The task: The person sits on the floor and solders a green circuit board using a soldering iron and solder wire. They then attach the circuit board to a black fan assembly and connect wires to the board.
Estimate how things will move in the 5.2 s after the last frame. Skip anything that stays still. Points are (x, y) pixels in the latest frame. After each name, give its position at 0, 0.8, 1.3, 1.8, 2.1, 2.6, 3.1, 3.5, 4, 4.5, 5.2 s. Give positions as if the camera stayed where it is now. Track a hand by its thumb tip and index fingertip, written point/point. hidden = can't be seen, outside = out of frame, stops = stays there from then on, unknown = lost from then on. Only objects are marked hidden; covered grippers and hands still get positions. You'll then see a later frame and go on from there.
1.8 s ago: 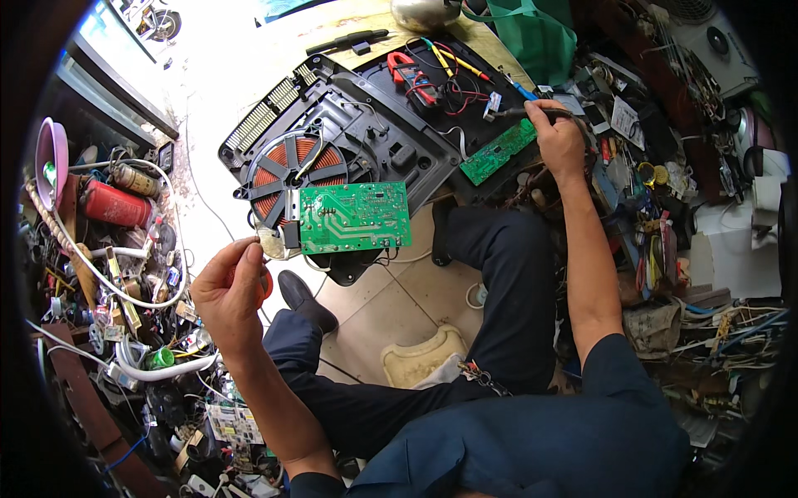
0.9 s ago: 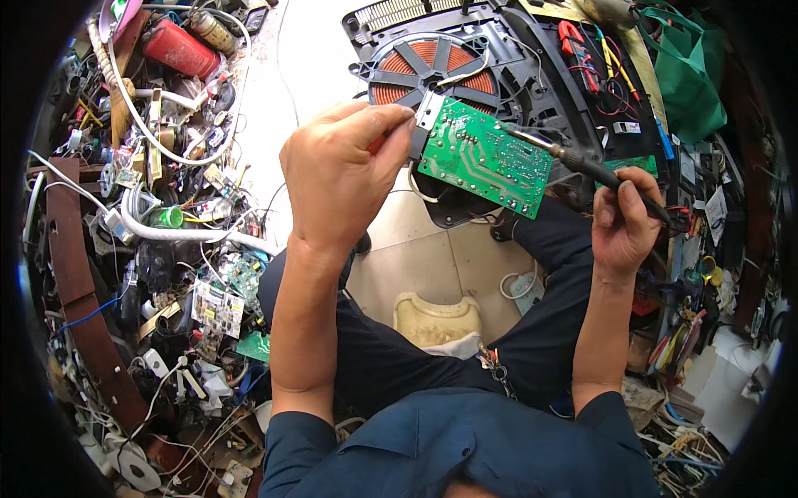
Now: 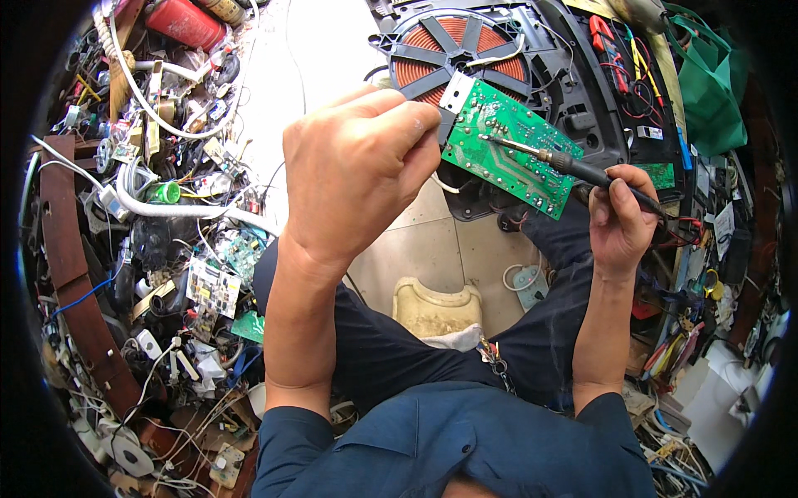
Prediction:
left hand: (423, 131)/(427, 119) (420, 135)/(424, 126) (427, 136)/(431, 128) (429, 137)/(431, 130) (428, 138)/(432, 129) stops
right hand: (619, 183)/(614, 166) (617, 166)/(610, 152) stops

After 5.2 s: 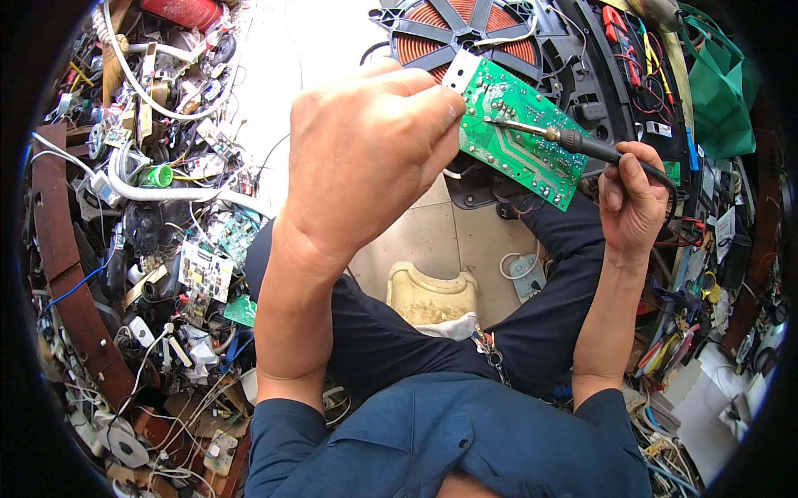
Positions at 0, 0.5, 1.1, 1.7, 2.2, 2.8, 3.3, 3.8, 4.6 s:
soldering iron: (580, 143) (579, 142) (656, 162) (696, 399) (673, 379) (689, 336) hidden hidden hidden
orange solder wire spool: hidden (360, 95) (320, 100) hidden hidden hidden hidden (628, 353) (692, 245)
left hand: (442, 118)/(443, 111) (411, 69)/(404, 52) (339, 41)/(336, 33) (307, 47)/(309, 32) (270, 122)/(268, 75) (303, 339)/(302, 298) (584, 355)/(578, 353) (642, 332)/(643, 328) (557, 332)/(559, 325)
right hand: (630, 160)/(623, 143) (629, 159)/(622, 142) (700, 221)/(697, 197) (690, 419)/(692, 411) (669, 396)/(668, 391) (683, 351)/(681, 348) (688, 372)/(687, 365) (622, 362)/(640, 339) (699, 250)/(703, 244)

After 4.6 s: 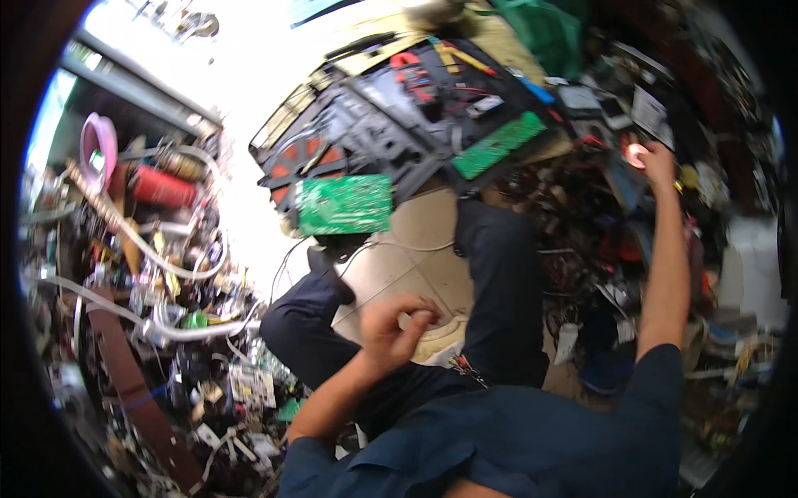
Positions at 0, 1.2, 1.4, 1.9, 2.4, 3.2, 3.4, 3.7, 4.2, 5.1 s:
large green circuit board with heatsink: (343, 204) (333, 205) (333, 206) (333, 206) (332, 207) (331, 208) (331, 207) (336, 207) (338, 207) (338, 175)
round copper induction coil: (305, 168) (305, 168) (305, 168) (305, 168) (305, 168) (305, 168) (305, 168) (305, 168) (303, 172) (282, 169)
left hand: (425, 311)/(426, 305) (300, 223)/(297, 226) (304, 226)/(302, 230) (307, 225)/(309, 230) (309, 225)/(308, 236) (296, 223)/(303, 229) (275, 216)/(282, 220) (275, 210)/(265, 200) (277, 212)/(271, 181) (266, 197)/(258, 178)
right hand: (644, 153)/(646, 145) (370, 234)/(341, 172) (371, 234)/(344, 172) (371, 234)/(345, 174) (372, 234)/(344, 176) (369, 236)/(343, 181) (375, 242)/(355, 180) (403, 243)/(390, 184) (405, 234)/(384, 183) (395, 198)/(391, 153)

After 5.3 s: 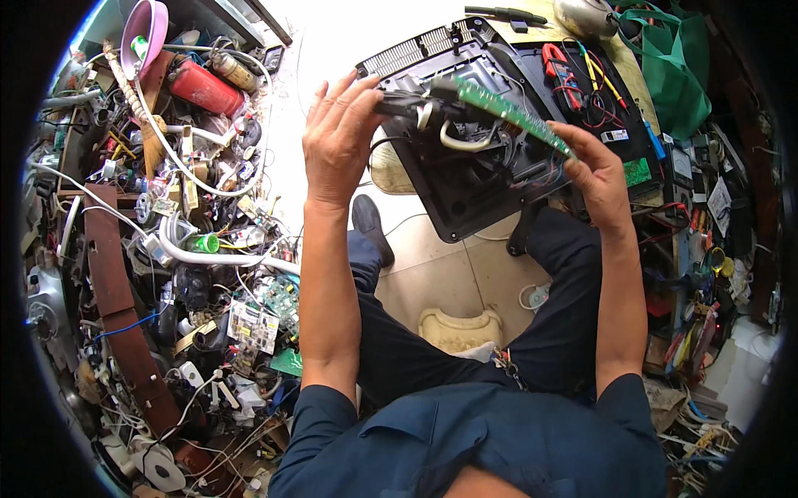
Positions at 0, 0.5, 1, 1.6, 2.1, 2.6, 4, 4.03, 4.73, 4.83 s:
large green circuit board with heatsink: (509, 117) (472, 47) (448, 50) (441, 61) (441, 61) hidden (441, 82) (444, 83) (459, 85) (444, 88)
round copper induction coil: (411, 103) (374, 88) (367, 88) (368, 102) (367, 99) (403, 102) (393, 105) (394, 104) (381, 87) (372, 76)
black power cord: (374, 147) (374, 147) (374, 147) (401, 130) (399, 148) (368, 119) (350, 65) stops
left hand: (380, 111)/(379, 93) (340, 93)/(321, 79) (324, 59)/(332, 67) (323, 79)/(334, 84) (323, 77)/(334, 84) (353, 82)/(362, 94) (346, 149)/(357, 106) (349, 150)/(362, 104) (331, 115)/(344, 87) (325, 112)/(331, 88)
right hand: (562, 162)/(556, 126) (540, 37)/(520, 59) (469, 33)/(476, 52) (420, 129)/(436, 115) (401, 167)/(401, 135) (353, 39)/(352, 30) (416, 105)/(433, 69) (426, 97)/(439, 68) (470, 64)/(454, 48) (469, 69)/(456, 52)

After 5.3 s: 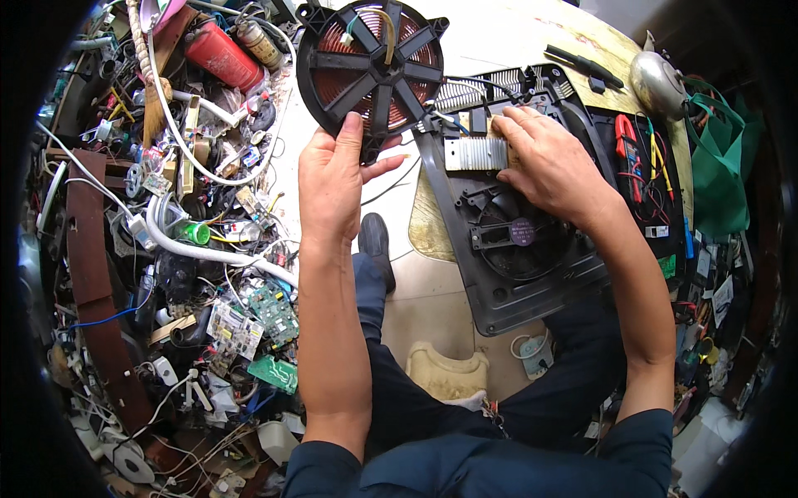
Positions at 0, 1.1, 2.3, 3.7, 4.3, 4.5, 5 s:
large green circuit board with heatsink: (489, 141) (488, 141) (510, 139) (530, 137) (515, 150) stops
round copper induction coil: (372, 70) (361, 79) (380, 70) (398, 89) (391, 80) stops
left hand: (352, 111)/(374, 113) (337, 121)/(362, 115) (356, 112)/(380, 109) (374, 101)/(400, 92) (367, 105)/(392, 98) stops
right hand: (513, 169)/(506, 123) (523, 152)/(499, 122) (541, 147)/(511, 123) (569, 143)/(530, 105) (549, 155)/(518, 123) (549, 159)/(519, 125) (541, 177)/(518, 129)

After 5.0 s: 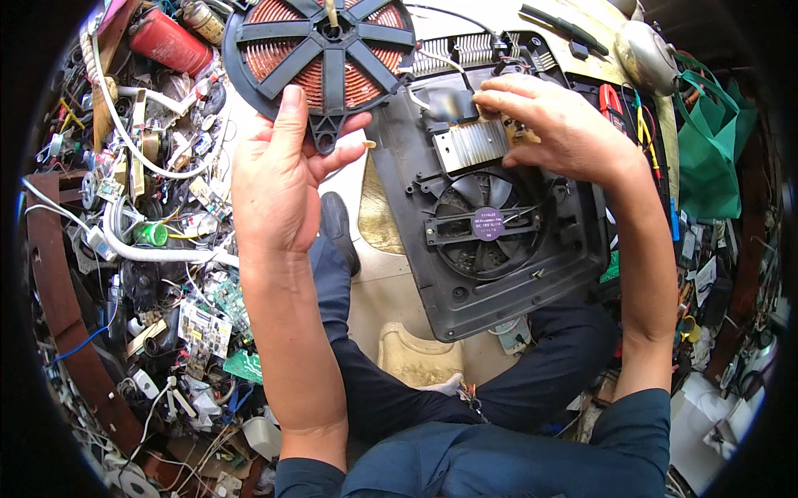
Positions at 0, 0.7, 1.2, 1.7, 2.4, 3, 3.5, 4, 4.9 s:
large green circuit board with heatsink: (480, 128) (495, 120) stops
round copper induction coil: (322, 44) (319, 51) (317, 50) (315, 55) (312, 59) (311, 54) (315, 51) (318, 52) (316, 59)
left hand: (290, 85)/(329, 77) (280, 92)/(310, 84) (273, 93)/(303, 89) (270, 94)/(297, 91) (278, 101)/(303, 98) (290, 95)/(314, 95) (294, 90)/(321, 100) (299, 89)/(323, 95) (294, 98)/(317, 101)
right hand: (512, 153)/(484, 99) (606, 188)/(615, 163) (595, 210)/(607, 185) (572, 186)/(570, 184) (568, 147)/(566, 143) (568, 142)/(564, 142) (565, 142)/(567, 136) (571, 139)/(573, 128) (578, 147)/(588, 132)

